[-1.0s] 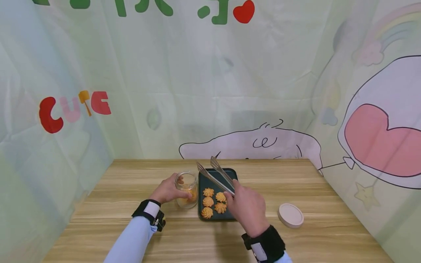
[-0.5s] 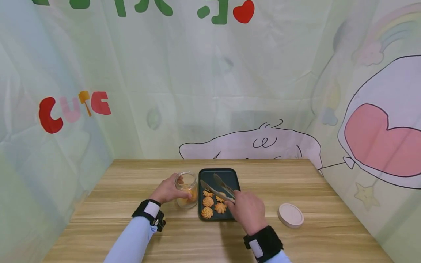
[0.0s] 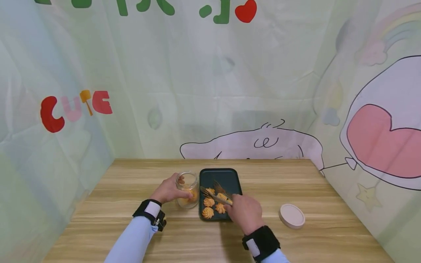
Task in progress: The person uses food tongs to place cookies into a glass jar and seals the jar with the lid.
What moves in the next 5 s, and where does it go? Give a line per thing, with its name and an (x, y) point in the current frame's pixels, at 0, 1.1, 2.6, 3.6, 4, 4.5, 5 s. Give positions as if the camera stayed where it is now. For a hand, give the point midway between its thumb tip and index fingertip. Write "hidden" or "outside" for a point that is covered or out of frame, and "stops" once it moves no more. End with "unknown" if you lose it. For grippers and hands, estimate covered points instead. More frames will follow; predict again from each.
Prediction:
metal food tongs: (220, 196) (224, 194) (226, 186) (219, 178) (212, 176) (204, 180) (203, 182)
orange swirl cookie: (210, 192) (214, 188) (214, 179) (204, 167) (196, 167) (188, 171) (189, 175)
right hand: (233, 205) (237, 204) (238, 195) (232, 186) (226, 186) (219, 188) (219, 190)

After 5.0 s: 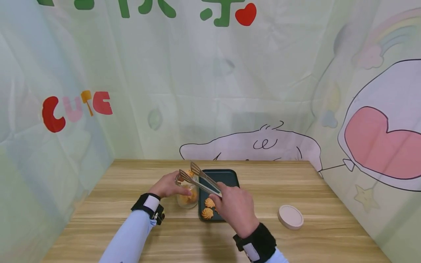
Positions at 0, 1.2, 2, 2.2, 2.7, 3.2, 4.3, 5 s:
metal food tongs: (203, 182) (220, 181) (228, 191) (230, 194) (234, 202) (231, 201) stops
right hand: (219, 190) (233, 189) (242, 202) (243, 205) (248, 213) (244, 208) (245, 204) (245, 204)

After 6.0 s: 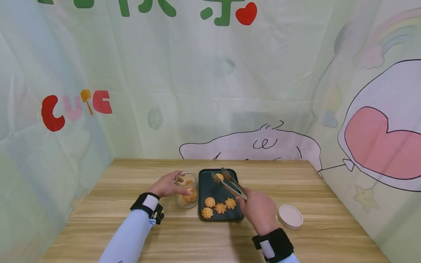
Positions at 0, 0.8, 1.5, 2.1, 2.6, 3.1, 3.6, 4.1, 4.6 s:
metal food tongs: (232, 186) (223, 175) (209, 178) (199, 182) (204, 179) (212, 177) (221, 181) (224, 195) (224, 204)
orange swirl cookie: (218, 178) (209, 166) (193, 168) (185, 176) hidden hidden hidden hidden hidden
right hand: (243, 194) (236, 185) (224, 186) (215, 192) (220, 188) (226, 185) (235, 192) (238, 204) (239, 212)

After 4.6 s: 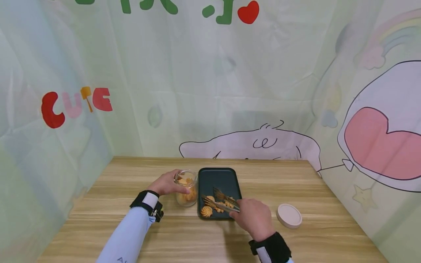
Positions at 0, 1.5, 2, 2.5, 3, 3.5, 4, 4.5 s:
metal food tongs: (224, 203) (226, 197) (227, 195) (227, 190) (226, 184) (223, 179) (218, 175) (211, 176)
orange swirl cookie: (209, 200) (214, 190) (215, 188) (214, 183) (213, 176) (208, 170) (203, 165) (195, 167)
right hand: (239, 211) (239, 203) (240, 202) (241, 200) (240, 194) (237, 189) (232, 185) (225, 185)

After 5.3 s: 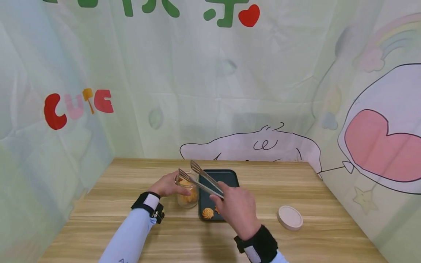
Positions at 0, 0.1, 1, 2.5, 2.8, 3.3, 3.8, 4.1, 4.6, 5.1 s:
metal food tongs: (203, 181) (204, 181) (215, 179) (246, 200) (247, 206) (244, 205) (244, 206) (244, 204) (242, 201) (242, 198)
orange swirl cookie: (230, 204) (230, 204) (230, 204) (230, 204) (230, 204) (232, 198) (231, 198) (231, 195) (229, 192) (228, 187)
right hand: (220, 190) (220, 190) (230, 188) (258, 209) (259, 216) (257, 214) (257, 214) (256, 212) (256, 209) (254, 206)

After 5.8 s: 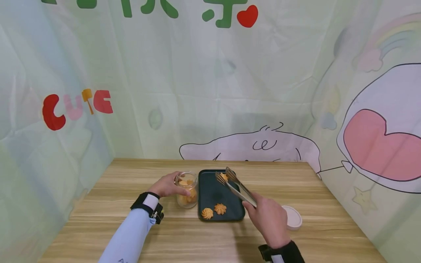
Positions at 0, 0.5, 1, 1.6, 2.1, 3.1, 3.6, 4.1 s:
metal food tongs: (238, 188) (233, 184) (225, 179) (211, 177) (203, 180) (214, 180) (224, 184) (231, 196)
orange swirl cookie: (224, 178) (218, 174) (210, 168) (196, 167) (188, 171) hidden hidden hidden
right hand: (251, 198) (246, 194) (239, 189) (226, 187) (219, 190) (228, 190) (238, 195) (245, 207)

